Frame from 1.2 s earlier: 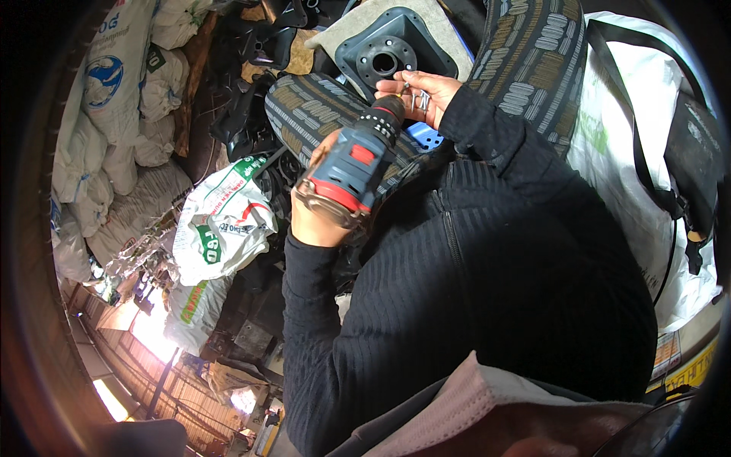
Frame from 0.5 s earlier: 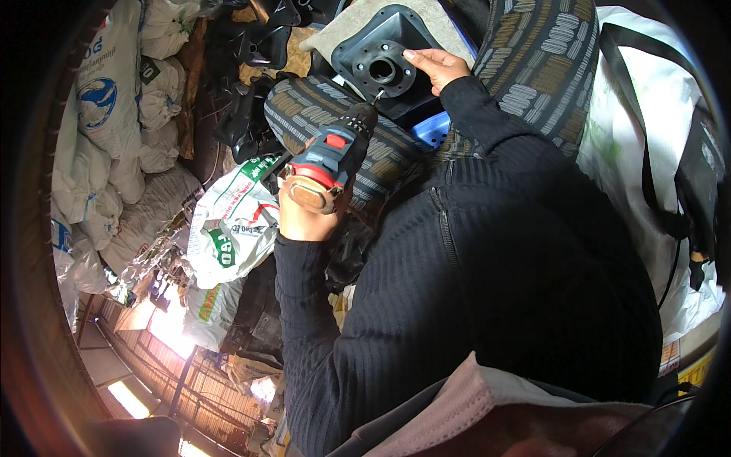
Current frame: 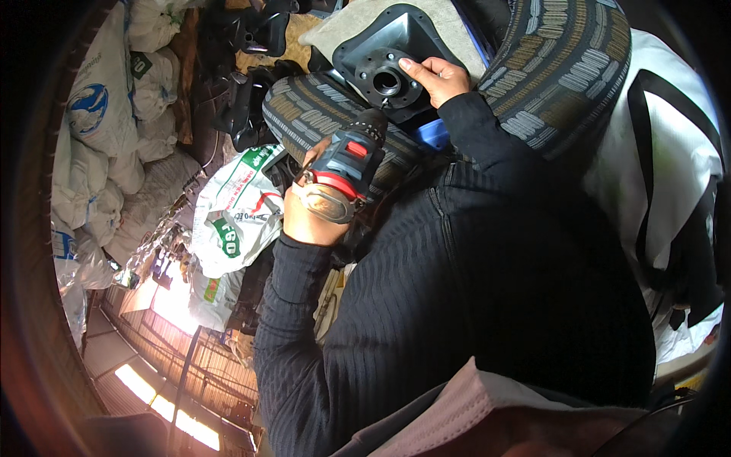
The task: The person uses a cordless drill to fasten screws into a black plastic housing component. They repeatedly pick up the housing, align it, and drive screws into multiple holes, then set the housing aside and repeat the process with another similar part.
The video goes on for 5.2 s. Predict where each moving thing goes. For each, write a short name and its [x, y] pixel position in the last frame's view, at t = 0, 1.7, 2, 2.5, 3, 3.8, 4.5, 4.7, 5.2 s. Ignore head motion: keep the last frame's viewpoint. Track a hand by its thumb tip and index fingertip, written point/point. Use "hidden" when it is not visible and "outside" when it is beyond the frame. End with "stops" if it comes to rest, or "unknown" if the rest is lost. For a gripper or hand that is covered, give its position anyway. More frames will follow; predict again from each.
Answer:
blue and red cordless drill: [348, 162] [400, 186] [399, 179] stops
black plastic horn housing: [394, 64] [403, 18] [287, 118] [246, 123] [246, 113] stops
black plastic horn housing: hidden hidden hidden [208, 79] [208, 79] [221, 56] [302, 6] [384, 38] [366, 58]
left hand: [351, 191]/[347, 161] [395, 219]/[382, 182] [257, 181]/[258, 164] [245, 147]/[245, 156] [250, 57]/[235, 56] [245, 23]/[232, 30] [290, 22]/[279, 25] [387, 42]/[367, 36] [355, 134]/[344, 113]
right hand: [401, 65]/[413, 78] [430, 32]/[444, 43] [309, 87]/[312, 90] [433, 36]/[429, 42] [420, 61]/[420, 66] [416, 78]/[426, 87] [411, 103]/[421, 97] [415, 112]/[422, 101] [400, 25]/[395, 13]

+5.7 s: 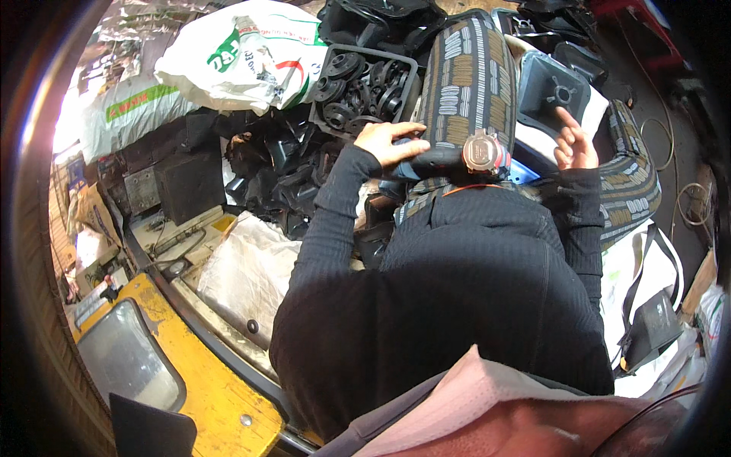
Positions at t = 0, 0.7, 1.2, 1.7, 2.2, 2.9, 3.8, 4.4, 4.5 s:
blue and red cordless drill: [463, 158] [463, 175] [465, 168] [468, 158] [469, 164] [483, 81] [477, 52] [496, 34] [498, 34]
round black flange with holes: hidden hidden [521, 44] [555, 88] [559, 91] [559, 91] [542, 91] [546, 82] [543, 83]
handful of silver screws: hidden hidden hidden [561, 142] [565, 138] [572, 129] hidden hidden hidden
left hand: [415, 142]/[415, 123] [383, 68]/[366, 61] [501, 62]/[511, 49] [534, 110]/[550, 106] [472, 186]/[475, 148] [512, 125]/[512, 115] [494, 93]/[499, 67] [509, 69]/[521, 46] [514, 69]/[523, 46]
right hand: [569, 130]/[554, 110] [506, 146]/[497, 139] [502, 131]/[489, 126] [573, 132]/[568, 118] [571, 125]/[561, 123] [576, 110]/[568, 100] [578, 100]/[567, 104] [568, 83]/[556, 94] [564, 84]/[554, 97]

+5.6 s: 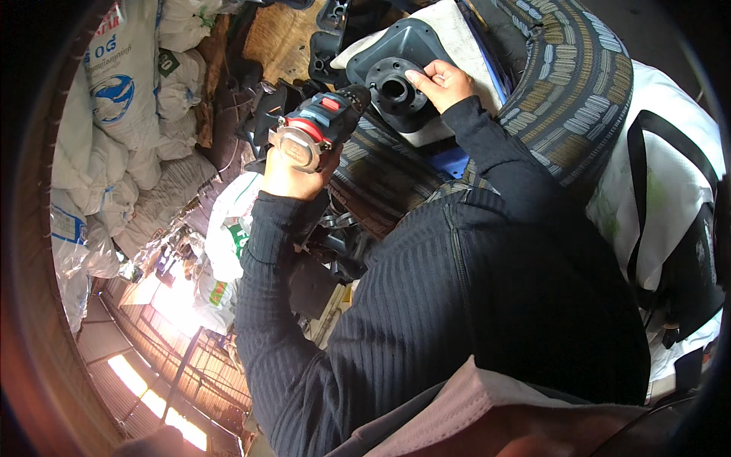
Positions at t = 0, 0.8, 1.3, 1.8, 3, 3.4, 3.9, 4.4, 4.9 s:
blue and red cordless drill: [320, 122] [356, 169] [372, 165] [366, 168] [352, 144] [339, 146] [350, 159] [351, 168] [370, 168]
left hand: [338, 150]/[322, 124] [385, 210]/[370, 184] [396, 200]/[384, 177] [391, 204]/[376, 169] [343, 178]/[342, 160] [349, 172]/[343, 157] [349, 188]/[344, 163] [361, 183]/[359, 154] [395, 205]/[377, 175]
right hand: [405, 76]/[420, 80] [436, 73]/[414, 58] [436, 71]/[410, 64] [424, 74]/[404, 75] [405, 67]/[414, 76] [409, 69]/[423, 84] [409, 68]/[426, 81] [412, 75]/[430, 89] [452, 74]/[431, 54]

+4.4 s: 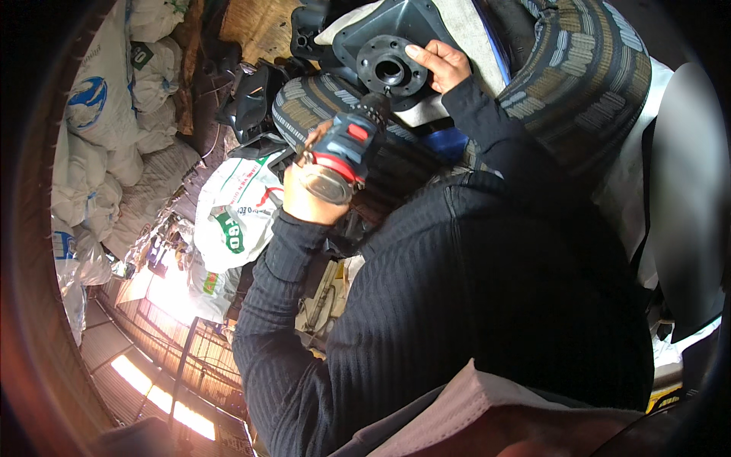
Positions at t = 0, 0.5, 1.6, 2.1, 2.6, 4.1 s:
blue and red cordless drill: [343, 151] [367, 165] [349, 179] [370, 179] [349, 159] [359, 159]
handful of silver screws: hidden [459, 67] [451, 89] [444, 96] hidden [453, 61]
left hand: [355, 168]/[352, 137] [394, 194]/[375, 163] [377, 195]/[370, 183] [388, 195]/[379, 171] [377, 186]/[356, 160] [390, 183]/[372, 157]
right hand: [410, 51]/[430, 67] [455, 52]/[433, 29] [433, 61]/[414, 58] [428, 68]/[416, 70] [453, 35]/[437, 26] [445, 35]/[423, 30]

